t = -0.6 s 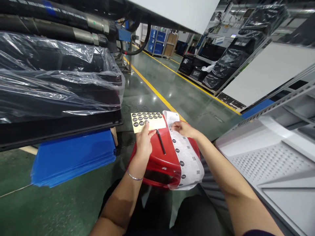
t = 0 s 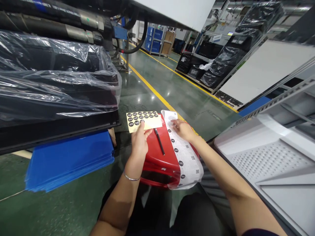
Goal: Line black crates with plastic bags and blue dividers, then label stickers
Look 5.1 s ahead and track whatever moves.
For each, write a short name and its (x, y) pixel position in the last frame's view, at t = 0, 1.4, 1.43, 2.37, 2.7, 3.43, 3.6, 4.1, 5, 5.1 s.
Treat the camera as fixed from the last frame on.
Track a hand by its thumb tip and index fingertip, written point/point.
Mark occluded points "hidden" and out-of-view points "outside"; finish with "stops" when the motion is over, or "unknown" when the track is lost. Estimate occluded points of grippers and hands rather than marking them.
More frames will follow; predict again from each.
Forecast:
yellow sheet of round black stickers: (144, 121) (160, 129) (160, 129) (145, 118) (148, 119) (161, 120) (160, 122) (153, 120) (172, 126) (170, 127)
left hand: (144, 121)/(144, 120) (166, 131)/(165, 130) (166, 132)/(166, 130) (142, 121)/(142, 120) (147, 120)/(146, 121) (158, 127)/(160, 130) (160, 132)/(162, 133) (149, 125)/(150, 122) (165, 136)/(167, 140) (167, 137)/(167, 142)
right hand: (171, 128)/(170, 123) (166, 132)/(164, 130) (166, 132)/(164, 130) (171, 128)/(171, 129) (170, 129)/(171, 127) (159, 132)/(156, 128) (162, 131)/(160, 133) (177, 126)/(178, 128) (171, 137)/(167, 135) (170, 138)/(168, 138)

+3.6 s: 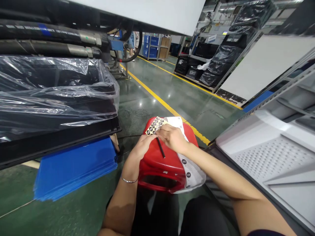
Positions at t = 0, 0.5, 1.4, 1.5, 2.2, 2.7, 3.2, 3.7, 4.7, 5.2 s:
yellow sheet of round black stickers: (156, 126) (150, 124) (169, 129) (166, 130) (151, 124) (152, 124) (154, 125) (164, 127) (179, 134) (197, 142)
long white label strip: (190, 165) (190, 165) (190, 165) (190, 165) (190, 165) (190, 165) (189, 160) (192, 172) (190, 160) (188, 161)
left hand: (157, 135)/(159, 136) (146, 130)/(147, 126) (162, 139)/(164, 143) (164, 140)/(164, 145) (147, 127)/(146, 127) (148, 127)/(147, 128) (151, 128)/(150, 127) (162, 134)/(159, 131) (172, 137)/(174, 135) (188, 146)/(185, 146)
right hand: (158, 135)/(157, 136) (173, 128)/(175, 130) (168, 140)/(165, 137) (166, 141)/(165, 141) (172, 137)/(173, 137) (173, 137)/(171, 137) (174, 136)/(175, 134) (165, 141)/(161, 137) (188, 131)/(191, 124) (190, 107)/(189, 101)

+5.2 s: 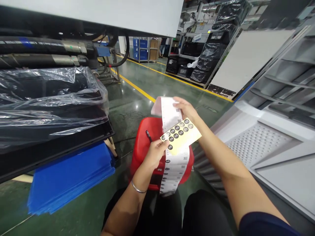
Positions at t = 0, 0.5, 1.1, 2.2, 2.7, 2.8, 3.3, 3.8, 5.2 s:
yellow sheet of round black stickers: (181, 136) (177, 136) (177, 137) (152, 128) (159, 131) (158, 130) (161, 126) (137, 123) (153, 131)
left hand: (173, 140)/(172, 141) (171, 145)/(173, 144) (175, 142)/(176, 143) (149, 129)/(147, 129) (150, 130)/(151, 132) (153, 131)/(154, 133) (148, 132)/(149, 133) (126, 126)/(127, 127) (149, 131)/(147, 131)
right hand: (174, 104)/(174, 98) (167, 113)/(167, 109) (177, 148)/(173, 145) (166, 147)/(168, 150) (171, 129)/(170, 129) (160, 136)/(157, 134) (154, 138)/(155, 140) (162, 137)/(164, 138) (153, 134)/(150, 130)

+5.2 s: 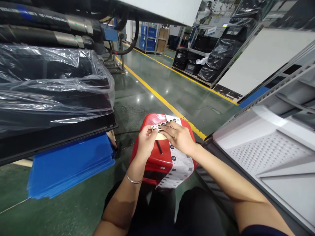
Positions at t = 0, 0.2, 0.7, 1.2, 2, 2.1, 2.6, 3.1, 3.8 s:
yellow sheet of round black stickers: (162, 130) (163, 128) (141, 125) (144, 126) (161, 133) (163, 136) (167, 139) (137, 126) (138, 126)
long white label strip: (181, 159) (181, 159) (181, 159) (181, 159) (181, 159) (181, 159) (181, 159) (181, 159) (177, 150)
left hand: (158, 129)/(156, 129) (159, 130)/(157, 130) (132, 121)/(129, 121) (140, 121)/(138, 122) (163, 133)/(163, 129) (164, 133)/(164, 130) (160, 134)/(162, 141) (129, 121)/(131, 121) (131, 121)/(132, 121)
right hand: (162, 133)/(159, 127) (162, 133)/(160, 134) (170, 125)/(172, 126) (170, 127)/(171, 126) (161, 130)/(157, 125) (161, 130)/(159, 125) (169, 125)/(167, 128) (170, 121)/(170, 121) (169, 122)/(167, 122)

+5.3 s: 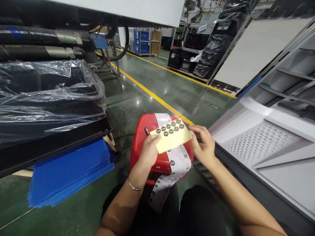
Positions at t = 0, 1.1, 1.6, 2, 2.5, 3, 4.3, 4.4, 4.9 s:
yellow sheet of round black stickers: hidden (179, 162) (182, 181) (178, 182) (177, 183) (171, 148) (187, 174) (187, 176) (184, 175)
right hand: (188, 135)/(184, 130) (178, 150)/(175, 148) (173, 137)/(172, 138) (162, 141)/(162, 141) (167, 146)/(161, 141) (174, 139)/(173, 132) (163, 133)/(164, 133) (161, 133)/(162, 134) (159, 135)/(159, 135)

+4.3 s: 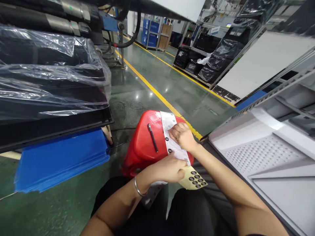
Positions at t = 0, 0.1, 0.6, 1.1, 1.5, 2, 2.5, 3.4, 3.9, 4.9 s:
yellow sheet of round black stickers: (192, 178) (192, 180) (189, 179) (183, 148) (172, 143) (172, 146) (165, 143) (125, 122) (126, 115) (161, 121)
left hand: (184, 171)/(183, 174) (183, 171)/(182, 175) (181, 171)/(179, 174) (174, 143)/(172, 141) (174, 141)/(170, 137) (171, 144)/(169, 143) (162, 138)/(159, 138) (122, 119)/(117, 118) (124, 115)/(120, 112) (167, 177)/(163, 180)
right hand: (169, 132)/(170, 133) (166, 132)/(167, 133) (164, 134)/(163, 133) (199, 124)/(194, 122) (178, 142)/(175, 136) (178, 137)/(176, 140) (167, 136)/(165, 136) (162, 122)/(163, 123) (173, 129)/(169, 122) (189, 171)/(187, 158)

